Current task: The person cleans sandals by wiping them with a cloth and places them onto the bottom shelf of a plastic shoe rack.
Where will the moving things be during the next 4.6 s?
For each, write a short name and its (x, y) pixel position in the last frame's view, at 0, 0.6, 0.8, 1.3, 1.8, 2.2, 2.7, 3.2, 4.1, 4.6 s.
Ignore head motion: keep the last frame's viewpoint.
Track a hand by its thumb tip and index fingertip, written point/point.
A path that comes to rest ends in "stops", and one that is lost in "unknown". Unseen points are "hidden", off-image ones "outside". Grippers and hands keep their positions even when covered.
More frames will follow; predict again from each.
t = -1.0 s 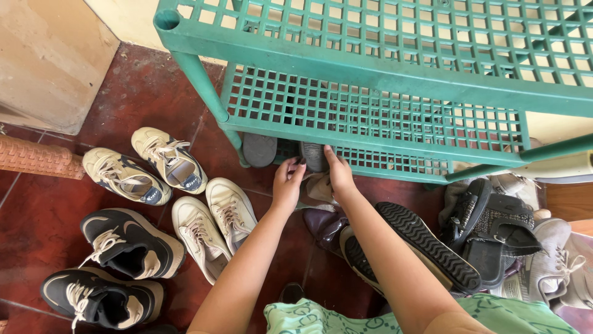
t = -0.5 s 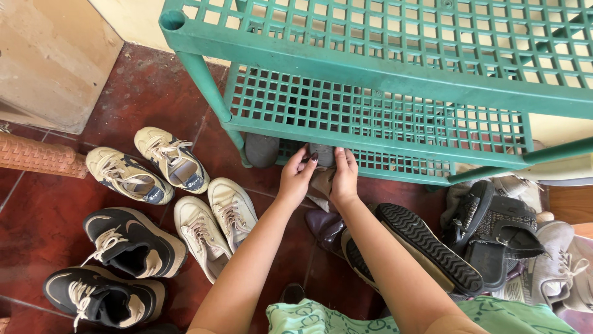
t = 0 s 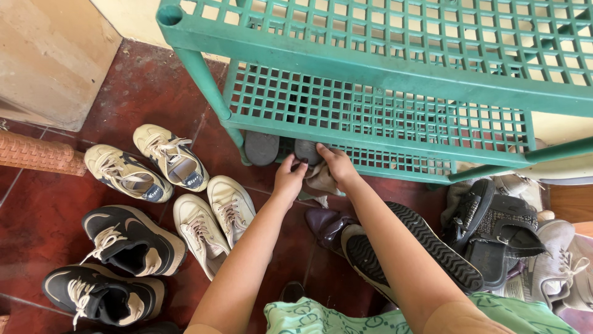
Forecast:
dark gray sandal with ribbed sole: (309, 147) (325, 145) (355, 153) (349, 164) (313, 152) (324, 152) (326, 152) (348, 184) (330, 152) (321, 155)
brown, white and teal cloth: (321, 183) (325, 178) (344, 182) (352, 209) (327, 197) (332, 199) (334, 195) (378, 220) (343, 200) (337, 199)
left hand: (306, 165)/(299, 153) (305, 163)/(304, 160) (303, 166)/(302, 161) (313, 189)/(309, 164) (308, 199)/(307, 176) (301, 175)/(299, 166) (316, 170)/(311, 165) (278, 154)/(289, 161) (319, 158)/(313, 152) (314, 166)/(300, 157)
right hand: (323, 144)/(317, 152) (341, 140)/(332, 143) (376, 152)/(361, 152) (372, 176)/(357, 171) (325, 150)/(319, 153) (344, 151)/(334, 156) (338, 160)/(335, 158) (408, 180)/(384, 176) (342, 153)/(342, 151) (330, 151)/(351, 147)

